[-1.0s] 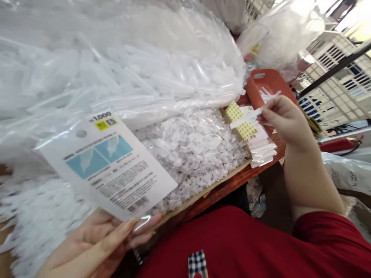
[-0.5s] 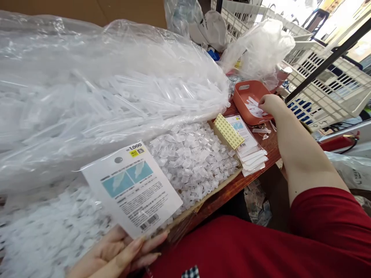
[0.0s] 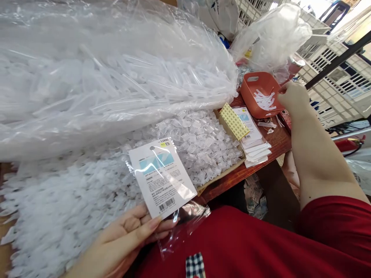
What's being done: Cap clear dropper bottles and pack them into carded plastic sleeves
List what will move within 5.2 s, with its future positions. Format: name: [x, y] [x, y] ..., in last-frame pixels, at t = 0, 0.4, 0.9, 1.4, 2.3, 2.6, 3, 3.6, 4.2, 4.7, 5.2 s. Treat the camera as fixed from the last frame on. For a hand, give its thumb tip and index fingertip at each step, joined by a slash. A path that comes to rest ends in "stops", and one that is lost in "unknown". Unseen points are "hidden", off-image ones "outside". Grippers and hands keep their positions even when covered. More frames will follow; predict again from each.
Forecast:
carded clear plastic sleeve: [150, 182] [166, 185] [165, 195] [162, 199] [172, 201] [173, 199] [174, 201] [177, 202] [179, 202] [174, 207] [175, 205]
right hand: [277, 91]/[279, 94] [200, 210]/[196, 198] [180, 230]/[165, 214] [184, 229]/[173, 200] [195, 227]/[187, 208] [199, 221]/[186, 208] [197, 231]/[188, 195] [189, 234]/[182, 202] [203, 259]/[195, 244] [181, 259]/[188, 251] [175, 239]/[183, 240]

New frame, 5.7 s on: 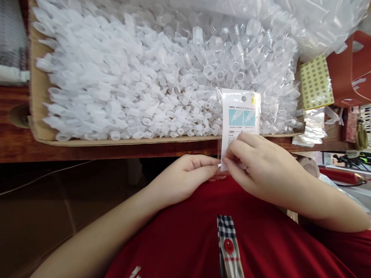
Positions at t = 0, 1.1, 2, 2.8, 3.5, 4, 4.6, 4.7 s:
carded clear plastic sleeve: [240, 127] [244, 126] [242, 129] [232, 128] [230, 133] [226, 138] [239, 149] [241, 147]
left hand: [231, 167]/[237, 168] [228, 167]/[236, 175] [232, 167]/[228, 170] [233, 172]/[230, 169] [245, 161]/[245, 158] [242, 170]/[239, 174] [233, 183]/[233, 171] [230, 183]/[236, 164]
right hand: [228, 156]/[231, 163] [227, 149]/[233, 151] [280, 140]/[276, 133] [259, 161]/[259, 164] [255, 161]/[255, 165] [261, 166]/[255, 167] [270, 173]/[270, 177] [273, 174]/[272, 177]

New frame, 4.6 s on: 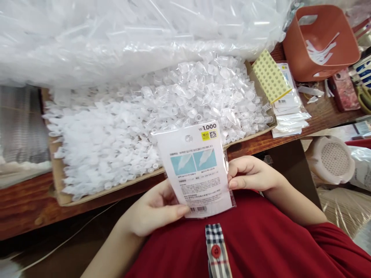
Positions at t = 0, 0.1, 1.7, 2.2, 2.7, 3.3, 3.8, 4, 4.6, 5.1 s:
clear dropper bottle: hidden hidden hidden hidden hidden hidden [113, 123] [122, 119] [147, 145] [101, 153]
clear dropper bottle: hidden hidden hidden hidden hidden [139, 118] [185, 148] [191, 156] [154, 140] [104, 148]
left hand: [193, 205]/[197, 192] [189, 206]/[196, 186] [135, 218]/[167, 180] outside outside unknown
right hand: [228, 186]/[230, 189] [229, 186]/[230, 190] [334, 159]/[332, 158] unknown

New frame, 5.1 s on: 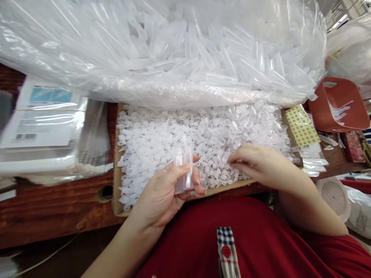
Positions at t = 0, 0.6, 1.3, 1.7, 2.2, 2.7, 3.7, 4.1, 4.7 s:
clear dropper bottle: [179, 173] [179, 173] [214, 167] [218, 168] [213, 168] [166, 166] [202, 164] [225, 174] [232, 170]
clear dropper bottle: [188, 171] [189, 174] [224, 167] [227, 167] [222, 168] [177, 165] [211, 165] hidden hidden
white dropper nozzle: hidden hidden [230, 155] [233, 159] [226, 162] [171, 144] [212, 149] hidden hidden
white dropper nozzle: hidden hidden hidden hidden hidden hidden hidden [231, 161] [245, 155]
left hand: [195, 166]/[200, 160] [191, 163]/[197, 159] [231, 169]/[225, 190] [234, 169]/[227, 181] [230, 169]/[223, 187] [174, 150]/[182, 146] [219, 162]/[223, 163] [243, 178]/[234, 190] [248, 171]/[244, 182]
right hand: [232, 161]/[225, 163] [215, 175]/[213, 179] [235, 149]/[233, 155] [237, 154]/[235, 160] [230, 156]/[225, 158] [207, 178]/[204, 178] [233, 154]/[222, 151] [231, 157]/[225, 156] [246, 153]/[246, 149]

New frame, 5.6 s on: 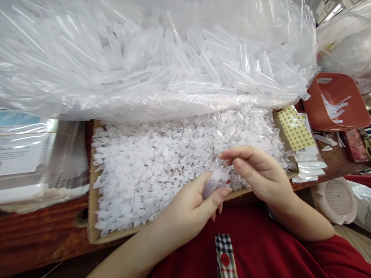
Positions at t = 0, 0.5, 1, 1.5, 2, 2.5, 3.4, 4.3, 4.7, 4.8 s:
clear dropper bottle: [211, 185] [196, 177] [208, 185] [221, 198] [230, 204] [228, 200] [217, 187] [225, 194] stops
clear dropper bottle: [221, 184] [205, 183] [222, 188] [235, 200] [244, 207] [242, 204] [230, 189] hidden hidden hidden
white dropper nozzle: [227, 170] [210, 162] [231, 179] [245, 194] hidden hidden [239, 179] hidden hidden hidden
white dropper nozzle: [219, 173] [199, 159] [216, 173] [232, 189] [242, 195] [239, 191] [226, 175] hidden hidden hidden
clear bottle cap: hidden [216, 145] [240, 175] [251, 192] [256, 202] [255, 198] [241, 178] hidden hidden hidden
clear bottle cap: hidden hidden hidden hidden hidden hidden [245, 156] [241, 184] [241, 188] [240, 187]
left hand: [228, 185]/[222, 194] [215, 173]/[216, 176] [231, 191]/[230, 194] [242, 206]/[228, 216] [250, 212]/[239, 219] [251, 209]/[248, 218] [238, 190]/[236, 199] [242, 198]/[236, 211] stops
right hand: [231, 161]/[221, 157] [221, 147]/[216, 143] [247, 180]/[232, 172] [250, 204]/[247, 191] [255, 206]/[248, 197] [254, 205]/[245, 198] [245, 159]/[246, 154] [236, 192]/[236, 182] stops

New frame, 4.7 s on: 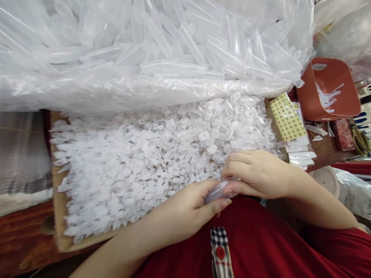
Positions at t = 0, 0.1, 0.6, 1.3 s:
clear dropper bottle: [214, 193] [213, 193] [213, 192] [225, 185]
clear bottle cap: [228, 184] [226, 184] [225, 182] [231, 161]
left hand: [229, 198]/[226, 204] [229, 197]/[225, 205] [229, 194]/[228, 201] [241, 181]/[240, 198]
right hand: [222, 188]/[225, 179] [221, 188]/[225, 179] [219, 186]/[224, 181] [274, 163]/[243, 160]

